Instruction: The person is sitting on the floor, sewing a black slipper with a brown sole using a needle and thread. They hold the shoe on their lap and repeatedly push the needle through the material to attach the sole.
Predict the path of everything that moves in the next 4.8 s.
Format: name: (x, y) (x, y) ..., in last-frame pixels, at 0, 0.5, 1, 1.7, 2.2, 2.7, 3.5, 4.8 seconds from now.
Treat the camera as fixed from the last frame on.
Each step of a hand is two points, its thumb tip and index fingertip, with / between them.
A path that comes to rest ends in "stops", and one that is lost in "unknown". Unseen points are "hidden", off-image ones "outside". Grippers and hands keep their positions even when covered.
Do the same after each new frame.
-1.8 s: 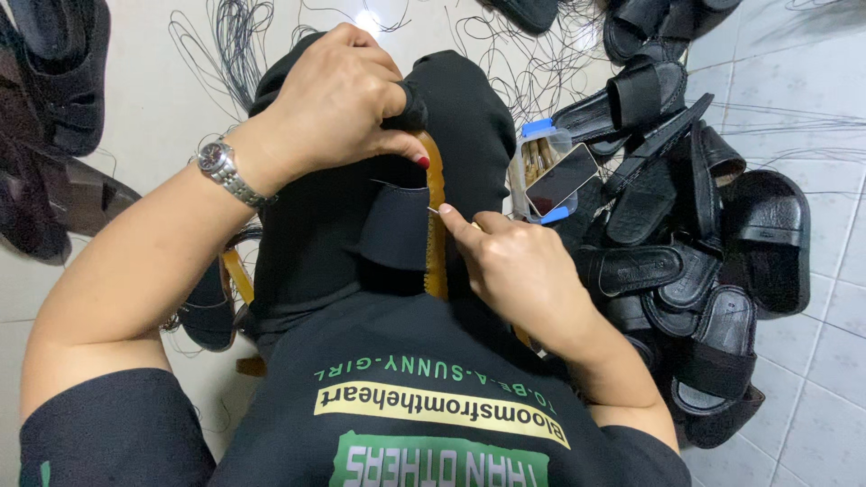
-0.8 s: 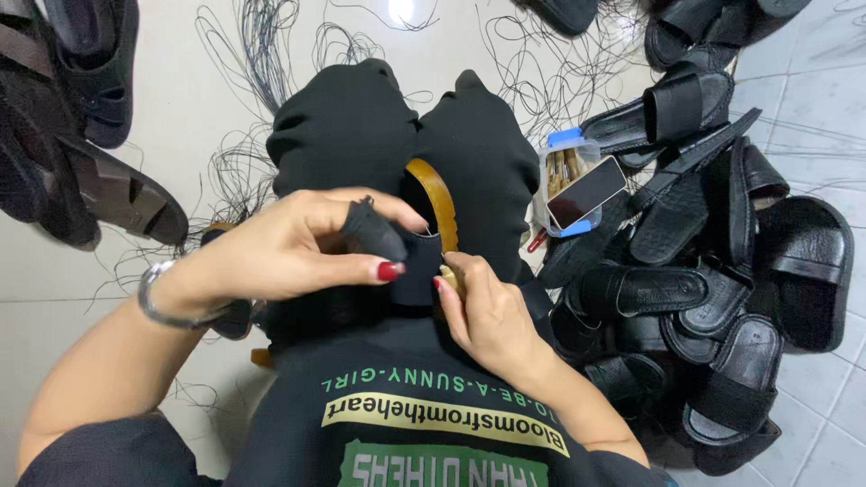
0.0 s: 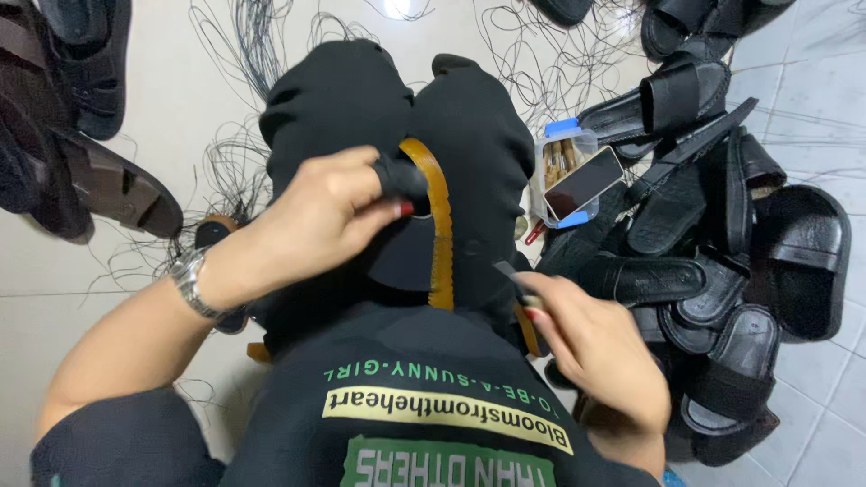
wooden-handled sewing awl: (525, 291) (546, 253) (522, 258) (492, 264) (504, 241) (499, 237) (490, 246) (450, 257)
black sewing thread: (467, 248) (479, 240) (477, 238) (448, 238) (364, 179) hidden hidden (415, 221)
left hand: (404, 206)/(424, 185) (383, 208)/(396, 183) (116, 71)/(78, 53) (388, 161)/(403, 170) (331, 102)/(260, 84) (425, 185)/(420, 130) (447, 186)/(407, 137) (385, 207)/(357, 203)
right hand: (535, 312)/(519, 280) (528, 244)/(531, 244) outside (451, 243)/(451, 251) (499, 253)/(465, 222) (504, 255)/(461, 220) (498, 273)/(471, 225) (448, 268)/(451, 242)

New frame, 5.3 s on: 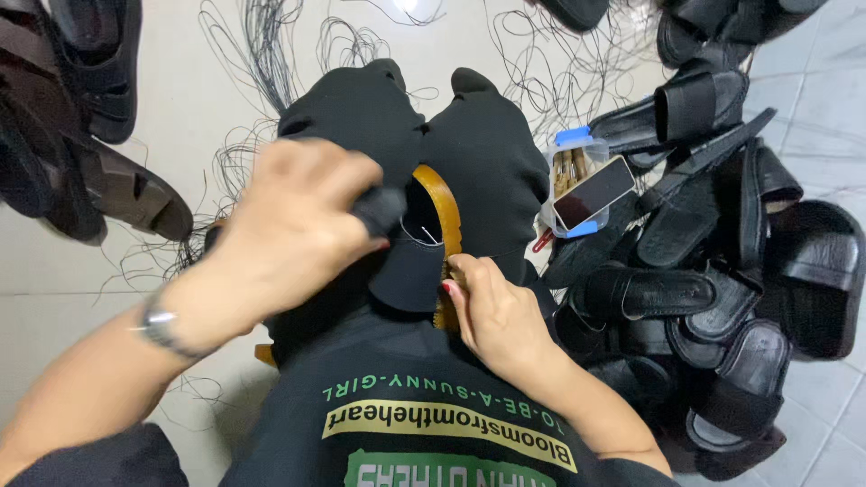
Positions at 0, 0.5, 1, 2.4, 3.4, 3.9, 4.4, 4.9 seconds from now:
wooden-handled sewing awl: (451, 271) (451, 274) (449, 271) (451, 276) (526, 289) (489, 304) (776, 295) (535, 259)
black sewing thread: (413, 239) (411, 239) (424, 241) (429, 244) (466, 270) (468, 264) (380, 239) (473, 244)
left hand: (394, 236)/(349, 208) (359, 215)/(341, 257) (398, 226)/(382, 233) (401, 234)/(408, 228) (356, 207)/(352, 185) (387, 232)/(390, 192) (308, 204)/(293, 192) (377, 283)/(329, 285)
right hand: (450, 288)/(456, 261) (452, 288)/(454, 261) (450, 284)/(449, 261) (447, 287)/(448, 263) (483, 291)/(493, 277) (495, 279)/(491, 270) (645, 238)/(646, 211) (496, 230)/(498, 239)

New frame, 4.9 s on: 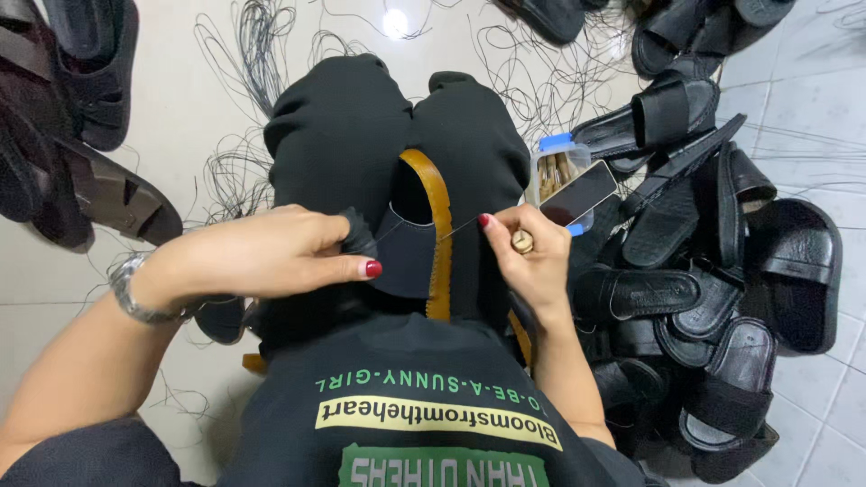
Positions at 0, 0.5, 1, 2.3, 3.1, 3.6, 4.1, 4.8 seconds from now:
wooden-handled sewing awl: (521, 242) (501, 250) (486, 259) (444, 252) (513, 286) (508, 266) (500, 262) (488, 256)
black sewing thread: (460, 227) (444, 234) (400, 220) (402, 217) (461, 252) (471, 242) (378, 204) (441, 235)
left hand: (367, 263)/(320, 269) (387, 240)/(365, 268) (331, 169)/(315, 204) (379, 240)/(353, 246) (392, 203)/(408, 180) (385, 216)/(395, 192) (164, 108)/(144, 123) (369, 158)/(393, 154)
right hand: (482, 216)/(485, 224) (460, 234)/(462, 240) (474, 265)/(466, 226) (437, 260)/(453, 244) (533, 303)/(517, 279) (522, 271)/(503, 248) unknown

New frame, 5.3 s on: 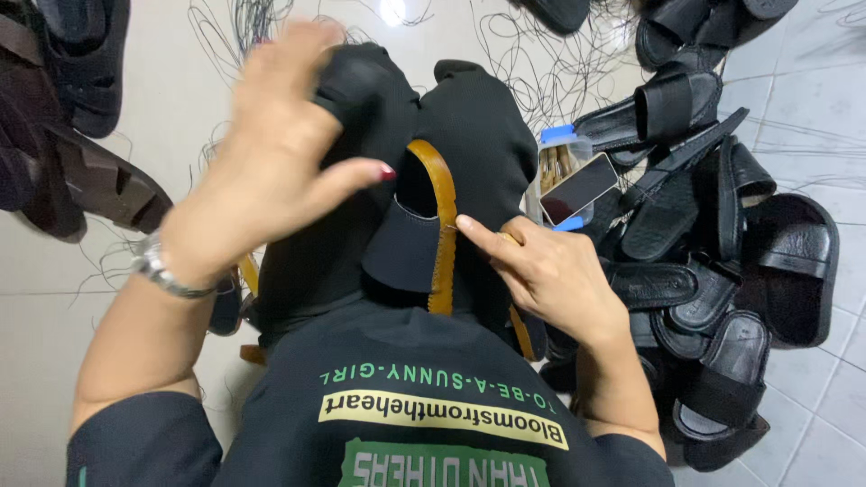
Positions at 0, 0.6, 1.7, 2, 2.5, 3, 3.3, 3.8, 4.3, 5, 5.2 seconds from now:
wooden-handled sewing awl: (511, 234) (499, 243) (450, 242) (453, 241) (448, 241) (512, 284) (509, 251) (475, 267) (817, 287) (511, 246) (507, 241)
black sewing thread: (406, 207) hidden (412, 209) (431, 221) (431, 218) (467, 250) (459, 229) (476, 222) (374, 206) (460, 227) (453, 223)
left hand: (382, 170)/(348, 100) (447, 185)/(405, 145) (397, 212)/(392, 205) (413, 231)/(389, 232) (418, 234)/(414, 222) (419, 238)/(391, 188) (409, 239)/(403, 177) (395, 212)/(398, 196) (215, 115)/(191, 89) (399, 149)/(410, 176) (374, 131)/(404, 130)
right hand: (501, 254)/(464, 221) (500, 275)/(465, 220) (450, 249)/(457, 231) (452, 248)/(457, 230) (446, 251)/(448, 230) (525, 301)/(511, 270) (474, 263)/(476, 261) (478, 256)/(468, 235) (729, 239)/(720, 198) (466, 228)/(468, 231) (459, 222)/(463, 226)

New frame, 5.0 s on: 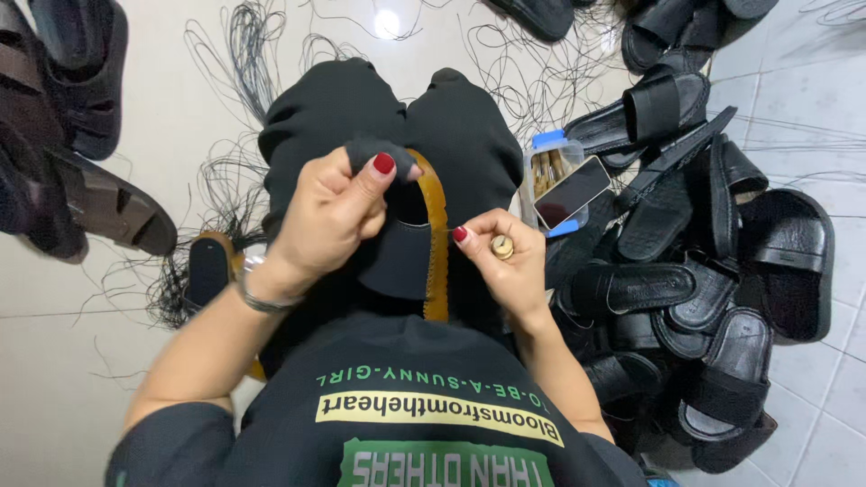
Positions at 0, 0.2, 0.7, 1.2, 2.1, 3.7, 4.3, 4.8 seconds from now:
wooden-handled sewing awl: (502, 246) (498, 241) (493, 242) (490, 248) (446, 249) (862, 284) (495, 249) (443, 206)
black sewing thread: (449, 229) (443, 225) (351, 193) (371, 203) (416, 225) (371, 199) (443, 236) hidden
left hand: (385, 154)/(396, 180) (360, 138)/(390, 136) (317, 127)/(248, 118) (436, 189)/(397, 150) (393, 253)/(417, 240) (134, 73)/(98, 63) (387, 217)/(414, 222) (371, 290)/(362, 299)
right hand: (457, 230)/(460, 233) (450, 225)/(455, 229) (483, 251)/(448, 221) (498, 278)/(455, 221) (438, 257)/(450, 234) (842, 240)/(833, 254) (457, 238)/(457, 241) (429, 184)/(429, 128)

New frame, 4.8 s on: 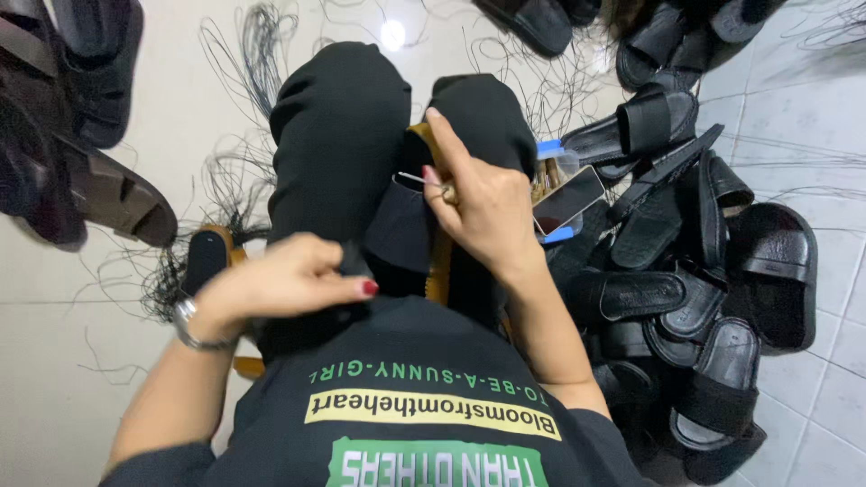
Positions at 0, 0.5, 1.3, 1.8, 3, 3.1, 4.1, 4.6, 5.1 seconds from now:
black slipper with brown sole: (410, 221) (397, 196) (400, 212) (417, 206) (413, 178) (411, 164) (421, 184) stops
wooden-handled sewing awl: (445, 192) (439, 194) (481, 226) (490, 226) (451, 223) (446, 218) (439, 223) (494, 236) (470, 249)
black sewing thread: hidden hidden (399, 193) (399, 193) (412, 185) (414, 177) (420, 202) (444, 203) (438, 213)
left hand: (373, 275)/(363, 285) (387, 258)/(364, 272) (413, 179)/(401, 136) (447, 171)/(414, 121) (387, 215)/(382, 207) (390, 210)/(406, 203) (399, 198)/(372, 201) (411, 204)/(400, 183) (405, 208)/(397, 189)
right hand: (432, 172)/(435, 118) (420, 180)/(426, 129) (471, 241)/(443, 204) (488, 255)/(457, 195) (450, 232)/(457, 224) (443, 232)/(446, 213) (441, 241)/(437, 211) (454, 233)/(457, 215) (481, 254)/(471, 243)

